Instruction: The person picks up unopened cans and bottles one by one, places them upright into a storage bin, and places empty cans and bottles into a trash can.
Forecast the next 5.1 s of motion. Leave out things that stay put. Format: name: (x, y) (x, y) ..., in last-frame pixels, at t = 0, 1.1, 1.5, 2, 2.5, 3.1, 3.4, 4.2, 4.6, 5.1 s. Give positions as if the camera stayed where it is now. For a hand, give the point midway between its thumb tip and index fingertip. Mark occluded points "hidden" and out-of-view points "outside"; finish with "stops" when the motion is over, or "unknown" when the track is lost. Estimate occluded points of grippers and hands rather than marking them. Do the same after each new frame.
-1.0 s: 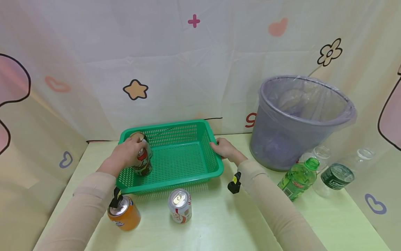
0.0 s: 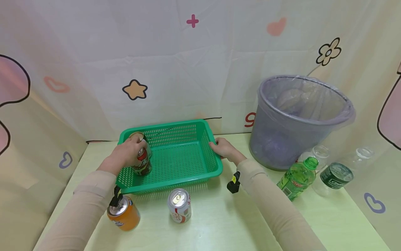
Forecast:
left hand: (149, 154) (152, 154) (151, 156) (145, 162) (135, 176) (132, 194) (129, 198) (131, 200) (134, 199) (134, 199)

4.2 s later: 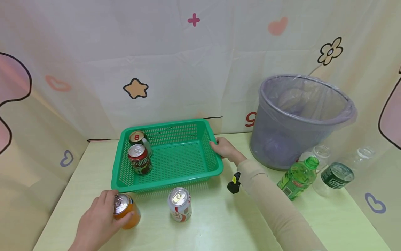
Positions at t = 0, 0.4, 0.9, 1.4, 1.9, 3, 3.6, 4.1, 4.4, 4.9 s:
orange soda can: (127, 211) (128, 211) (128, 211) (127, 212) (125, 214) (109, 203) (103, 190) (110, 177) (116, 171) (126, 168)
left hand: (131, 199) (134, 198) (135, 198) (135, 199) (136, 201) (120, 191) (115, 180) (120, 167) (126, 162) (135, 159)

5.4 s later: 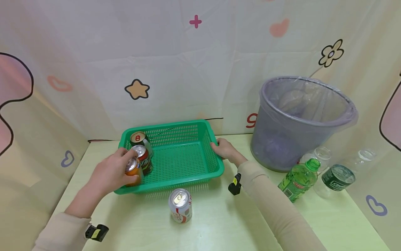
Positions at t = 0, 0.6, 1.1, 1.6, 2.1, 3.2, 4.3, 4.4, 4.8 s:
orange soda can: (133, 172) (138, 173) stops
left hand: (143, 164) (147, 168) (148, 169) (150, 169) (152, 169) (149, 165) (150, 166) (152, 167) (161, 169)

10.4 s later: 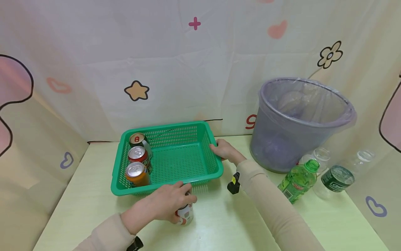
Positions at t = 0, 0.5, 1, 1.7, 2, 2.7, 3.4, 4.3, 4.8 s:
white and red soda can: (184, 211) (183, 208) (181, 204) (176, 193) (172, 185) (165, 168) (165, 157) stops
left hand: (189, 206) (188, 204) (188, 201) (181, 189) (177, 182) (172, 166) (171, 153) stops

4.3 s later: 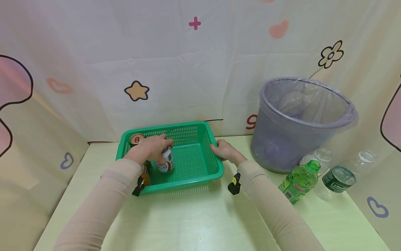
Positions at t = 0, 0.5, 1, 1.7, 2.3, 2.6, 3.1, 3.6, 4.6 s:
white and red soda can: (164, 159) (165, 160) (164, 160) (163, 156) (163, 152) (162, 150) stops
left hand: (172, 153) (172, 155) (171, 155) (170, 150) (170, 145) (169, 143) stops

